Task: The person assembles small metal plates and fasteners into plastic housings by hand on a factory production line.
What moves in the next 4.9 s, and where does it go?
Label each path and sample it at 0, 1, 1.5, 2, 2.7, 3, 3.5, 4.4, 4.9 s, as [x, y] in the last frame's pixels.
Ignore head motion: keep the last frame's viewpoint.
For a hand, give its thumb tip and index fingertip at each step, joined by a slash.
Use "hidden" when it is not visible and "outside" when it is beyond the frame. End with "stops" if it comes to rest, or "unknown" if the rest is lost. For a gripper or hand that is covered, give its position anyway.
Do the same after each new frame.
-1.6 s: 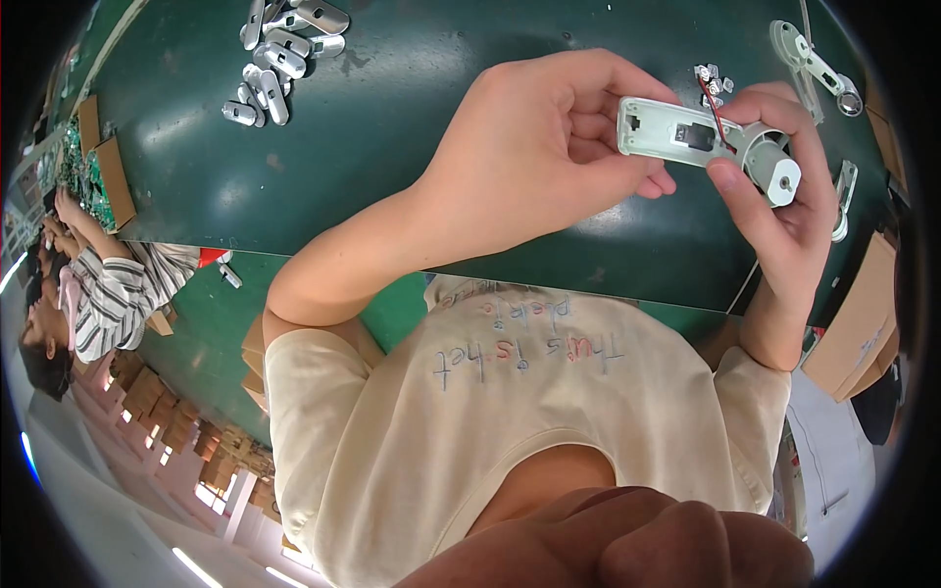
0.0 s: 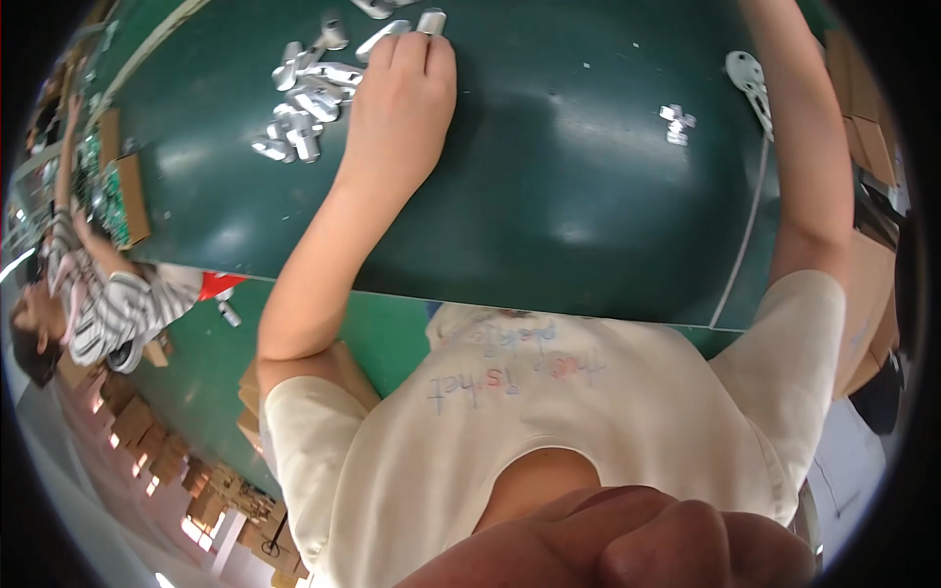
pale green plastic housing: [798, 179] [798, 179] [798, 179] [798, 179] [813, 202] [752, 87] [633, 135] [583, 75] hidden
oval silver plate: [431, 24] [492, 32] [615, 113] [638, 148] [592, 144] [617, 124] hidden hidden hidden
oval silver plate: hidden hidden [396, 60] [396, 60] [396, 60] [396, 60] [396, 60] [396, 60] [469, 59]
small square silver button: hidden hidden [669, 121] [654, 150] [598, 144] [628, 124] hidden hidden hidden
left hand: [430, 64]/[439, 39] [493, 28]/outside [606, 123]/[608, 100] [621, 170]/[642, 131] [581, 162]/[592, 117] [613, 150]/[618, 100] [601, 165]/[617, 116] [553, 90]/[538, 48] [436, 53]/[414, 50]
right hand: outside [672, 115]/[655, 87] [685, 141]/[684, 112] [664, 181]/[668, 154] [805, 202]/[807, 198] [762, 144]/[744, 75] [655, 177]/[677, 118] [620, 99]/[633, 60] outside

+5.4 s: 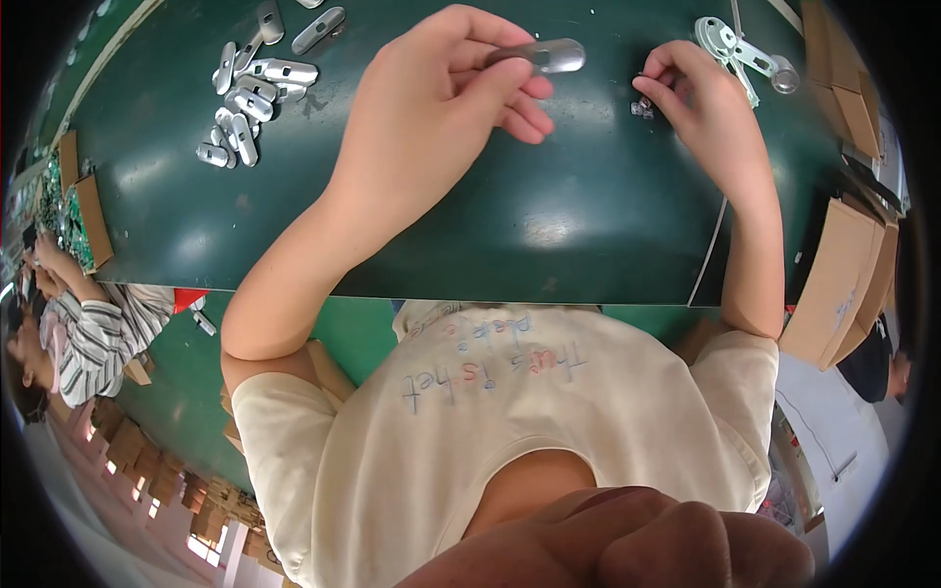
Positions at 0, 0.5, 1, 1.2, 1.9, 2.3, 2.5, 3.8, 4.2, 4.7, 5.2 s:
pale green plastic housing: [726, 56] [726, 56] [726, 56] [726, 56] [726, 56] [726, 56] [726, 56] [726, 56] [726, 56] [756, 55] [677, 113]
oval silver plate: [537, 59] [606, 114] [627, 133] [625, 135] [601, 111] [584, 112] [586, 110] [600, 138] [597, 127] [585, 118] [584, 113]
small square silver button: hidden hidden [637, 126] [640, 140] [643, 207] [637, 206] [638, 203] [621, 142] [615, 127] [593, 119] hidden
left hand: [529, 59]/[541, 43] [595, 118]/[595, 91] [614, 156]/[610, 117] [612, 155]/[611, 114] [600, 136]/[616, 79] [578, 137]/[582, 75] [581, 136]/[586, 83] [588, 164]/[608, 124] [589, 160]/[610, 106] [574, 146]/[588, 96] [597, 144]/[602, 94]
right hand: [648, 83]/[655, 75] [656, 125]/[638, 95] [645, 149]/[649, 101] [673, 148]/[657, 103] [638, 119]/[642, 104] [650, 222]/[651, 200] [647, 213]/[645, 196] [642, 171]/[645, 147] [770, 110]/[797, 92] [789, 51]/[769, 17] [686, 151]/[682, 77]

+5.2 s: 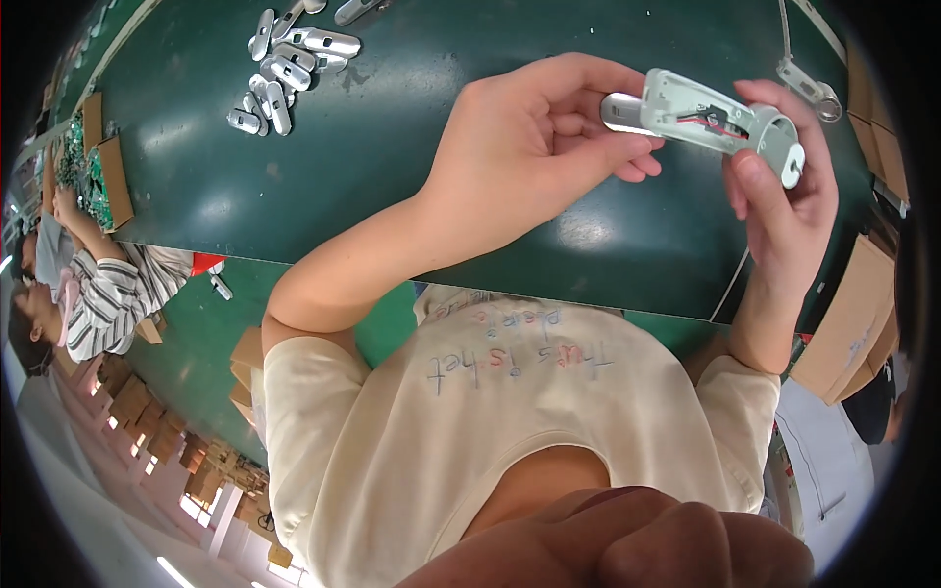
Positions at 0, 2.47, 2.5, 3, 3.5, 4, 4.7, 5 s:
pale green plastic housing: [807, 88] [807, 88] [807, 88] [807, 88] [807, 88] [821, 78] [680, 142] [675, 139]
oval silver plate: [357, 9] [613, 41] [619, 65] [623, 107] [649, 143] [623, 112] [600, 112] hidden
small square silver button: hidden hidden hidden [670, 118] [650, 116] [626, 116] hidden hidden
left hand: [639, 146]/[647, 96] [598, 54]/[598, 41] [620, 70]/[624, 49] [621, 130]/[626, 70] [635, 173]/[646, 118] [611, 143]/[616, 89] [630, 150]/[644, 102] [632, 158]/[641, 108]
right hand: [726, 165]/[727, 90] [713, 108]/[720, 94] [712, 106]/[721, 94] [690, 143]/[681, 110] [675, 164]/[682, 125] [815, 93]/[831, 92] [687, 174]/[705, 116] [679, 169]/[697, 113]

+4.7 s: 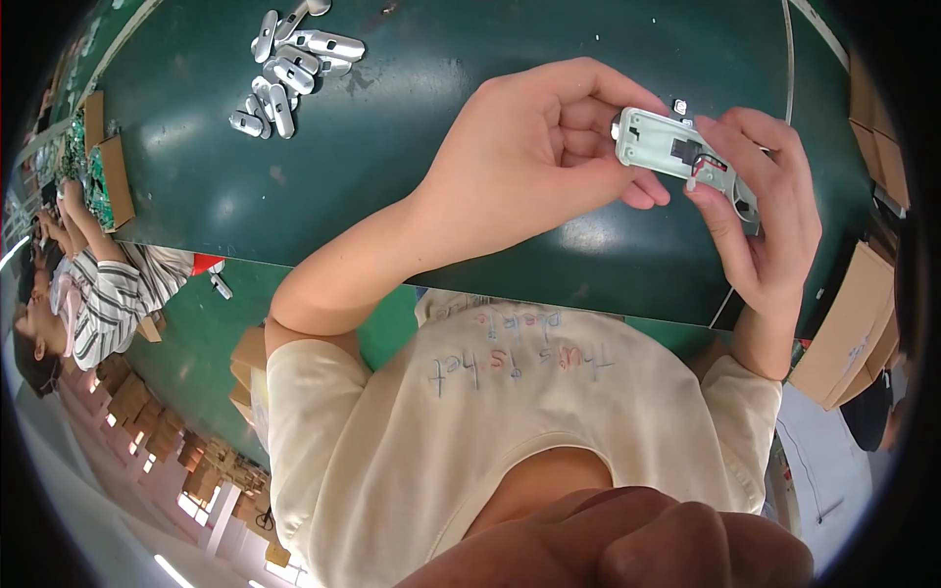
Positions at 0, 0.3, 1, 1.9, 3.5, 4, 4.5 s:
pale green plastic housing: [688, 157] [683, 155] [701, 179] hidden hidden hidden hidden
left hand: [642, 167]/[656, 119] [643, 174]/[652, 125] [668, 192]/[675, 152] [620, 151]/[586, 22] [479, 79]/[484, 58] [530, 34]/outside [308, 68]/[291, 23]
right hand: [694, 187]/[712, 134] [685, 182]/[705, 130] [708, 201]/[722, 158] unknown

